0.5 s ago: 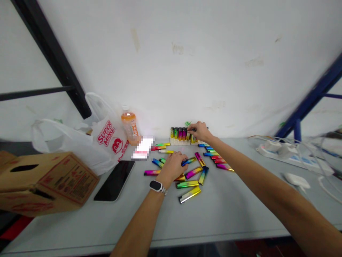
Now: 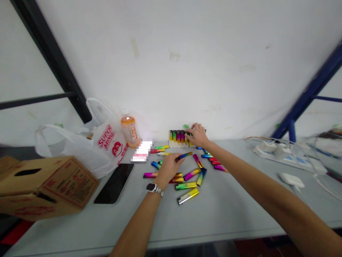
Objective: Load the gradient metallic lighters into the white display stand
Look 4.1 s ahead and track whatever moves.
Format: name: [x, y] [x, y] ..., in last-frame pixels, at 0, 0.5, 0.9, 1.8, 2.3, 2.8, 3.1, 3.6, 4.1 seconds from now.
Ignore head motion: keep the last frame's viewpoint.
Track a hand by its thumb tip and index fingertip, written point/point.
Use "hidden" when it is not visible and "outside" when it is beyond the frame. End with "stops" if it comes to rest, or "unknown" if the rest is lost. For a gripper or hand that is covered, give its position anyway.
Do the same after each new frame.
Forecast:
blue-gold gradient lighter: [184, 156] [184, 149] [189, 157] [197, 156] [193, 148] [188, 138] stops
magenta-gold gradient lighter: [192, 173] [192, 173] [192, 173] [192, 173] [188, 168] [186, 167] [184, 164] [183, 156] [181, 153]
left hand: [184, 159]/[186, 158] [186, 153]/[186, 152] [193, 160]/[190, 154] [197, 175]/[191, 172] [187, 170]/[187, 168] [187, 169]/[186, 167] [184, 164]/[186, 163] [183, 158]/[183, 156] [183, 154]/[182, 152]
right hand: [186, 135]/[185, 130] [189, 147]/[192, 155] [189, 150]/[188, 159] [194, 151]/[195, 157] [190, 145]/[190, 148] [187, 136]/[185, 134] [187, 137]/[187, 136] [187, 136]/[186, 135] [187, 141]/[186, 131]

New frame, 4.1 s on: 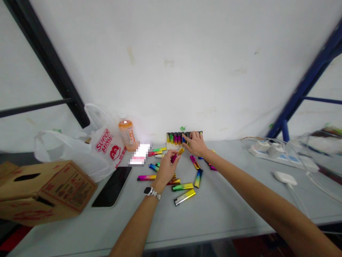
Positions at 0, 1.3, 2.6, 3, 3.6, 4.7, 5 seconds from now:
magenta-gold gradient lighter: [177, 155] [185, 157] [193, 158] [193, 159] [184, 144] [178, 141] [179, 141]
green-gold gradient lighter: [182, 187] [182, 187] [182, 187] [182, 187] [183, 172] [180, 163] [180, 164]
left hand: [180, 156]/[178, 154] [180, 155]/[180, 150] [180, 156]/[180, 163] [189, 174]/[186, 174] [189, 173]/[185, 172] [186, 164]/[185, 163] [186, 164]/[185, 163]
right hand: [184, 143]/[183, 134] [181, 157]/[181, 157] [193, 152]/[191, 161] [194, 151]/[192, 160] [180, 137]/[180, 143] [178, 143]/[174, 144] [180, 145]/[175, 145]

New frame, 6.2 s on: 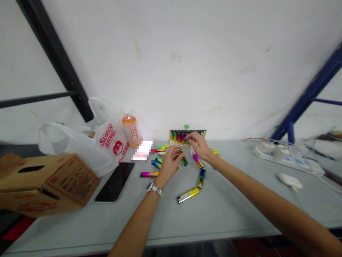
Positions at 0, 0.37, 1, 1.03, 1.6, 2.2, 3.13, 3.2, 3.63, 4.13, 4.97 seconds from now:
green-gold gradient lighter: [183, 157] [190, 150] [201, 156] [201, 155] [200, 155] [189, 140] stops
red-gold gradient lighter: [186, 179] [186, 179] [186, 179] [186, 179] [186, 179] [181, 167] [187, 153] [187, 152] [185, 151] [186, 154] [200, 157]
left hand: [185, 154]/[182, 150] [186, 154]/[181, 154] [182, 153]/[180, 159] [182, 153]/[181, 159] [185, 163]/[181, 163] [184, 168]/[181, 167] [188, 153]/[189, 152] [187, 153]/[188, 151] [186, 152]/[184, 153] [188, 157]/[185, 156] [188, 157]/[187, 158]
right hand: [189, 141]/[185, 140] [188, 152]/[190, 153] [202, 147]/[199, 161] [202, 147]/[199, 161] [201, 146]/[195, 151] [190, 139]/[187, 137] [189, 138]/[188, 137] [189, 138]/[188, 137] [187, 138]/[185, 137] [186, 146]/[180, 155] [197, 147]/[194, 160]

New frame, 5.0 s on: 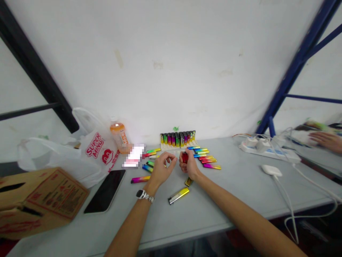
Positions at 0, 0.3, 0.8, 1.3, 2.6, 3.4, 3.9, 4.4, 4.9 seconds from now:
red-gold gradient lighter: [184, 158] [184, 156] [178, 151] [173, 142] stops
blue-gold gradient lighter: [189, 181] [189, 181] [191, 173] [183, 171] [172, 158] [185, 151] [186, 158] [184, 154] [169, 140]
left hand: [176, 159]/[176, 160] [181, 165]/[180, 166] [189, 177]/[185, 175] [181, 174]/[178, 172] [170, 156]/[171, 153] [175, 158]/[173, 163] [175, 158]/[174, 165] [183, 176]/[178, 174] [186, 170]/[186, 163]
right hand: [184, 149]/[183, 161] [186, 147]/[182, 157] [176, 147]/[177, 146] [174, 140]/[171, 141] [173, 142]/[169, 141] [181, 150]/[180, 152] [186, 151]/[184, 162] [181, 148]/[179, 150] [170, 140]/[168, 139]

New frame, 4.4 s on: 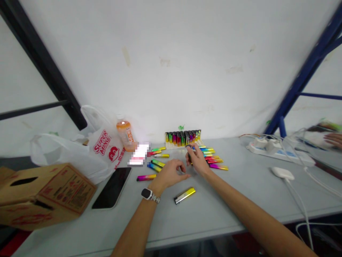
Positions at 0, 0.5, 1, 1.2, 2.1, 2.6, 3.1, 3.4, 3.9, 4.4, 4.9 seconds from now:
blue-gold gradient lighter: [191, 153] [175, 138] [175, 139] [175, 139] [175, 140] [175, 140] [175, 140] [175, 140] [175, 140] hidden hidden
magenta-gold gradient lighter: [191, 159] [191, 159] [191, 159] [189, 158] [187, 154] [192, 150] [191, 155] [189, 156] [181, 144] [175, 141] [175, 143]
silver-gold gradient lighter: [185, 196] [185, 196] [185, 196] [185, 196] [185, 196] [185, 196] [185, 196] [185, 196] [185, 196] [184, 197] [179, 176]
left hand: [189, 175]/[185, 173] [192, 170]/[192, 162] [192, 168]/[194, 164] [193, 165]/[193, 165] [182, 155]/[181, 159] [180, 155]/[179, 160] [180, 154]/[179, 161] [180, 155]/[180, 162] [191, 188]/[184, 181] [194, 190]/[184, 184] [186, 172]/[181, 173]
right hand: [187, 147]/[186, 150] [175, 139]/[173, 137] [175, 138]/[175, 137] [175, 138]/[175, 137] [189, 149]/[192, 146] [187, 146]/[186, 151] [186, 153]/[188, 162] [185, 152]/[186, 161] [179, 144]/[178, 144] [175, 140]/[173, 139] [175, 141]/[173, 137]

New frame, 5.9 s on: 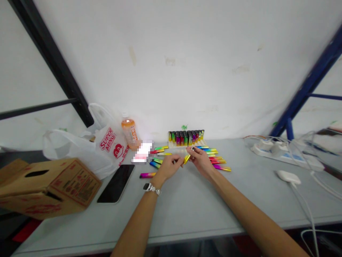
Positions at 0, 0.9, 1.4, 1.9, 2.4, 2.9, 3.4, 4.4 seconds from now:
silver-gold gradient lighter: [187, 158] [190, 155] [187, 157] [177, 140] [173, 139] stops
green-gold gradient lighter: [159, 161] hidden hidden [174, 164] [174, 163] [174, 160] [173, 157] [189, 158]
left hand: [183, 157]/[182, 166] [174, 160]/[174, 162] [172, 162]/[169, 159] [180, 170]/[180, 163] [169, 166]/[175, 162] [170, 165]/[175, 160] [176, 156]/[175, 155] [181, 163]/[182, 164]
right hand: [188, 150]/[186, 150] [190, 150]/[188, 157] [185, 148]/[184, 155] [175, 138]/[175, 136] [173, 136]/[172, 136] [172, 136]/[171, 136] [173, 138]/[172, 135] [190, 149]/[187, 161]

